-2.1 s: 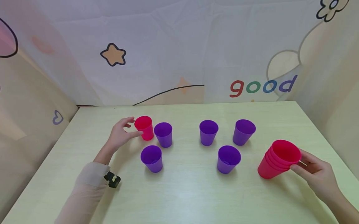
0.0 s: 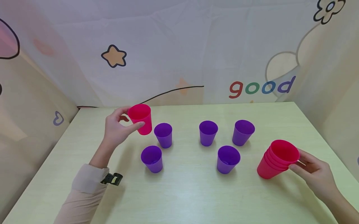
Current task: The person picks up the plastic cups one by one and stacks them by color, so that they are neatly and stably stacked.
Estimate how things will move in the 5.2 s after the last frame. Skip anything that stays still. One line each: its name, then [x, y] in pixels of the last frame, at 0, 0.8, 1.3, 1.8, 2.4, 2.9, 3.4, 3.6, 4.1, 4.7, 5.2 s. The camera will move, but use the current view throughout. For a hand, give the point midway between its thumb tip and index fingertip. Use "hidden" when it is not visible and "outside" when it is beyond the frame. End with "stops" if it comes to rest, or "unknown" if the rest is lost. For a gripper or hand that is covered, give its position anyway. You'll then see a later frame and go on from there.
red plastic cup: [141, 118] [159, 116] [179, 114] [206, 116] [237, 120] [263, 123] [286, 128] [290, 133] [288, 142] [289, 150] [286, 151]
left hand: [143, 115] [159, 113] [180, 112] [203, 114] [233, 117] [256, 119] [277, 123] [281, 128] [279, 137] [276, 143] [264, 142]

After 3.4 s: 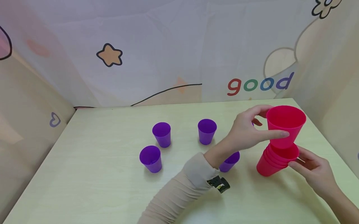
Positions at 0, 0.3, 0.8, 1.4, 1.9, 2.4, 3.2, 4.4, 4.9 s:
red plastic cup: [285, 125] [289, 131] [287, 139] [288, 147] [285, 149] stops
left hand: [275, 121] [280, 126] [278, 134] [275, 141] [263, 140] [243, 141] [209, 156] [150, 151] [152, 152]
right hand: [282, 150] [283, 151] [283, 151] [283, 152] [282, 152] [283, 152] [283, 152] [285, 152] [306, 148]

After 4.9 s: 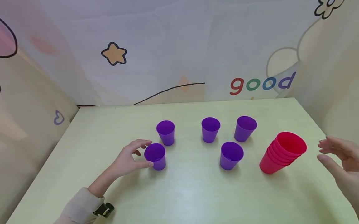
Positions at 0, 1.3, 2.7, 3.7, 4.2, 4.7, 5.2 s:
purple plastic cup: [231, 156] [231, 156] [215, 147] [192, 137] [181, 137] [168, 136] [160, 139]
right hand: [311, 145] [231, 148] [215, 141] [196, 133] [183, 130] [171, 130] [164, 133]

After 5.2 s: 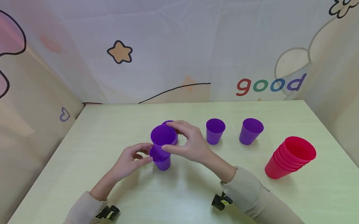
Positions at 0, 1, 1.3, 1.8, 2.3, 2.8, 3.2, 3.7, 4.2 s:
purple plastic cup: [163, 140] [161, 151] [162, 153] stops
right hand: [168, 134] [164, 145] [165, 148] [167, 149] [179, 144] [204, 130] [215, 126] stops

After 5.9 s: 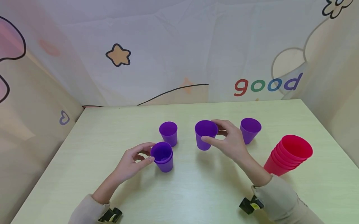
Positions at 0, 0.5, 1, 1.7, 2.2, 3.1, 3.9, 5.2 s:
purple plastic cup: [205, 134] [197, 135] [188, 133] [168, 135] [163, 142] [162, 149] [163, 151] [163, 153]
right hand: [207, 128] [199, 129] [190, 129] [171, 131] [167, 137] [165, 145] [165, 147] [173, 129]

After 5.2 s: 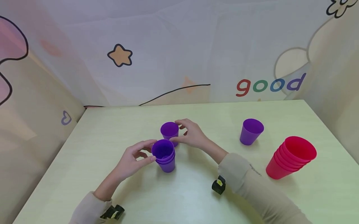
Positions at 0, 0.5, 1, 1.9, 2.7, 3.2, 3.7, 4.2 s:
purple plastic cup: [170, 131] [170, 132] [174, 130] [179, 126] [171, 133] [166, 138] [164, 142] [164, 146]
right hand: [175, 130] [173, 128] [177, 126] [181, 122] [173, 125] [168, 130] [166, 135] [166, 140]

